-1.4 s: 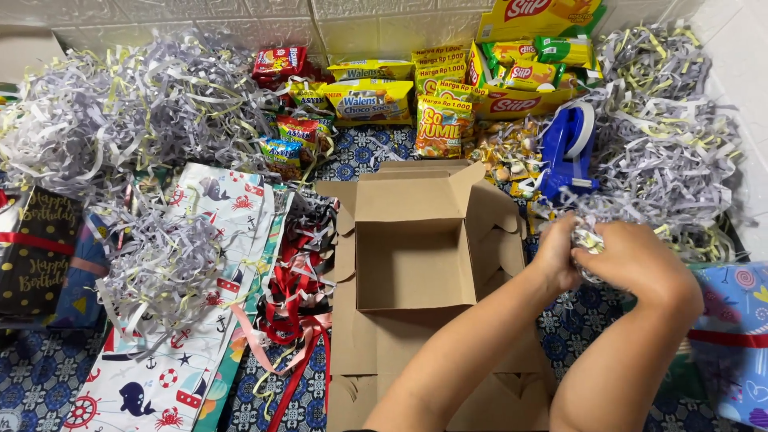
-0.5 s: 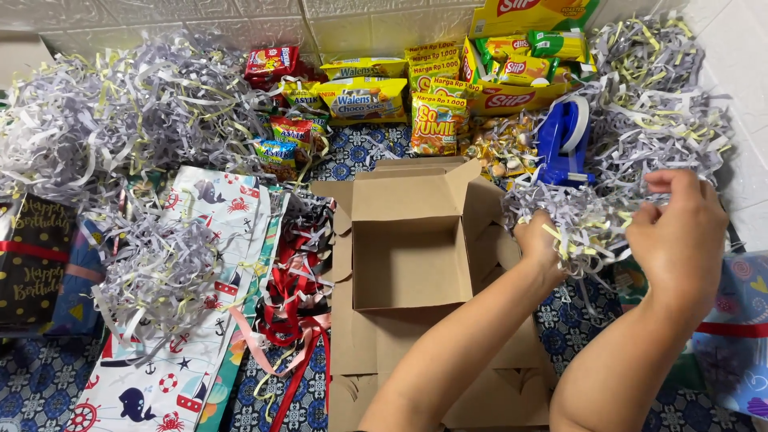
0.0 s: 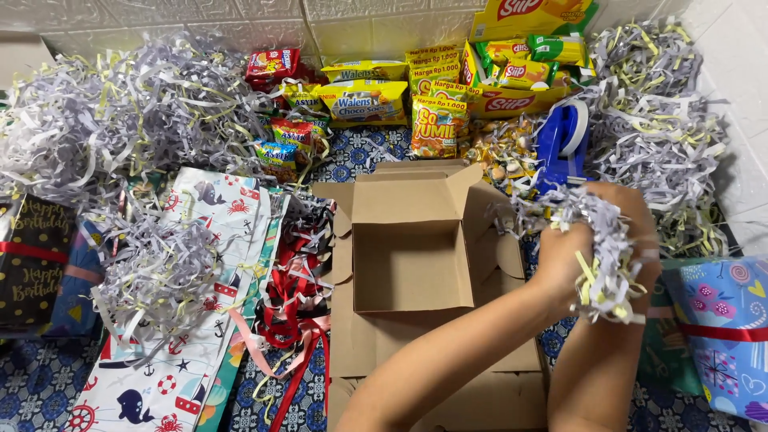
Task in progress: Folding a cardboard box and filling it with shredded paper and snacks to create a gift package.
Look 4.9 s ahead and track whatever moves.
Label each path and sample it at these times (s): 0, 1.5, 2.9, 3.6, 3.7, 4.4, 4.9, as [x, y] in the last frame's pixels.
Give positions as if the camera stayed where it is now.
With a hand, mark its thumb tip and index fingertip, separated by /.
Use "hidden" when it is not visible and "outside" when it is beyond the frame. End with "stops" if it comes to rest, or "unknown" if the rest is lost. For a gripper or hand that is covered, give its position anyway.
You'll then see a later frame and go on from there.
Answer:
handful of shredded paper: [590, 244] [426, 247] [404, 270] [411, 271] [416, 270] [414, 278] [421, 266]
left hand: [576, 242]/[588, 228] [449, 286]/[427, 270] [421, 327]/[415, 303] [377, 327]/[361, 288] [382, 325]/[368, 282] [398, 251]/[402, 241] [371, 243]/[398, 244]
right hand: [587, 206]/[583, 218] [644, 176]/[665, 154] [428, 292]/[389, 262] [417, 313]/[411, 269] [427, 378]/[408, 297] [418, 276]/[411, 245] [382, 332]/[384, 308]

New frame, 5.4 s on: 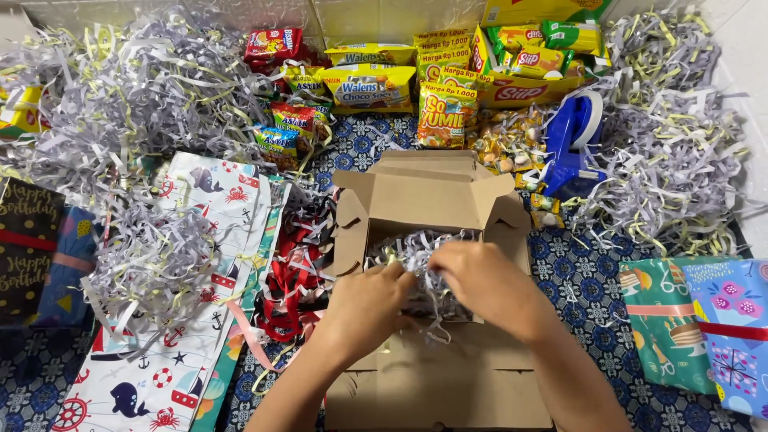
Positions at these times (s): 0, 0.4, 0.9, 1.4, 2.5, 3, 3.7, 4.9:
left hand: [407, 327]/[406, 286] [401, 321]/[405, 322] [398, 279]/[404, 280] [405, 265]/[412, 241] [403, 278]/[411, 227] [383, 261]/[391, 248] [391, 270]/[394, 270] [384, 251]/[397, 232]
right hand: [441, 268]/[432, 271] [453, 363]/[439, 315] [441, 261]/[429, 263] [452, 288]/[430, 275] [427, 268]/[421, 265] [449, 283]/[431, 279] [455, 279]/[446, 283] [454, 262]/[463, 237]

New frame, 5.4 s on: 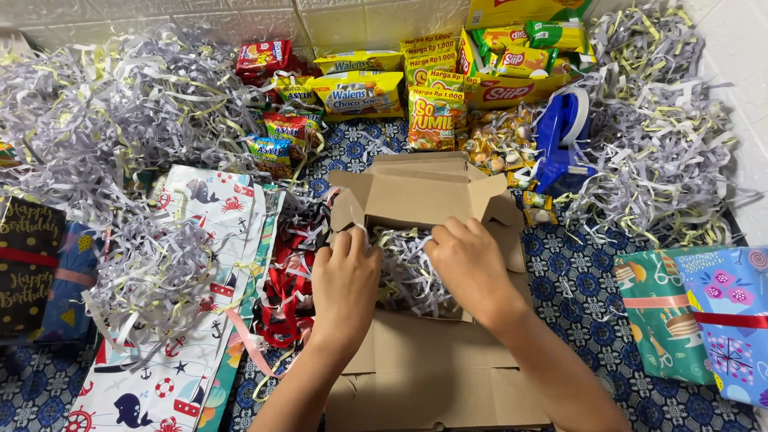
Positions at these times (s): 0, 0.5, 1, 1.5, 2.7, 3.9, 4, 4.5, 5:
left hand: [365, 264]/[369, 262] [383, 272]/[388, 269] [369, 262]/[380, 258] [382, 250]/[392, 231] [352, 241]/[348, 230] [348, 240]/[346, 230] [348, 240]/[347, 230] stops
right hand: [439, 248]/[439, 257] [429, 262]/[432, 261] [424, 262]/[417, 267] [427, 304]/[402, 284] [420, 296]/[397, 277] [426, 272]/[426, 262] [424, 273]/[425, 264] [415, 295]/[411, 300] [409, 275]/[403, 267]

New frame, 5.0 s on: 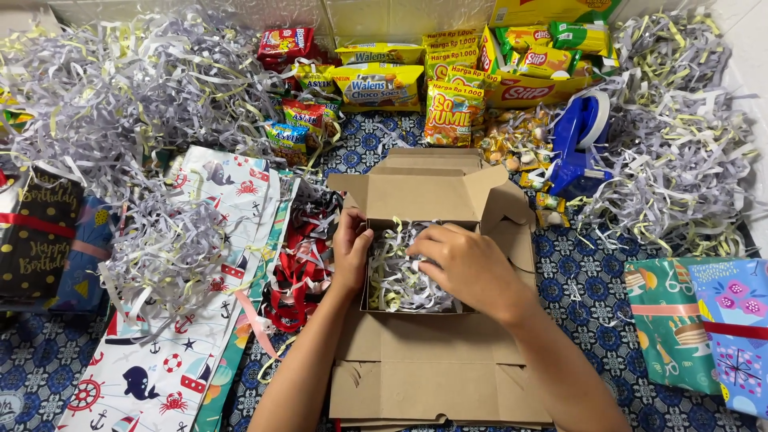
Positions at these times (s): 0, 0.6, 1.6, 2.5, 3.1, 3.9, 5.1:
handful of shredded paper: [410, 269] [409, 267] [409, 267] [409, 268] [409, 270] [423, 252] [423, 252]
yellow So Yumie snack packet: [452, 114] [452, 114] [452, 114] [452, 114] [452, 114] [452, 114] [480, 72]
right hand: [422, 265]/[416, 257] [439, 273]/[419, 264] [433, 282]/[414, 262] [427, 263]/[420, 265] [422, 259]/[411, 264] [470, 182]/[462, 178] [488, 78]/[504, 59]

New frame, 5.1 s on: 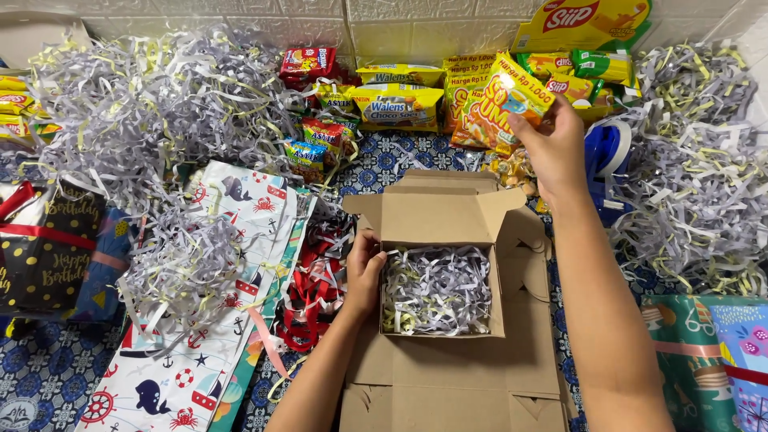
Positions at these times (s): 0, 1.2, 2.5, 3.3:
yellow So Yumie snack packet: [504, 106] [409, 275] [413, 278] [416, 262]
yellow So Yumie snack packet: [472, 120] [472, 120] [482, 126] [413, 302]
left hand: [381, 253]/[381, 243] [394, 258]/[381, 244] [392, 278]/[380, 244] [391, 267]/[387, 243]
right hand: [511, 112]/[528, 94] [401, 294]/[402, 269] [485, 140]/[503, 111] [414, 314]/[419, 272]

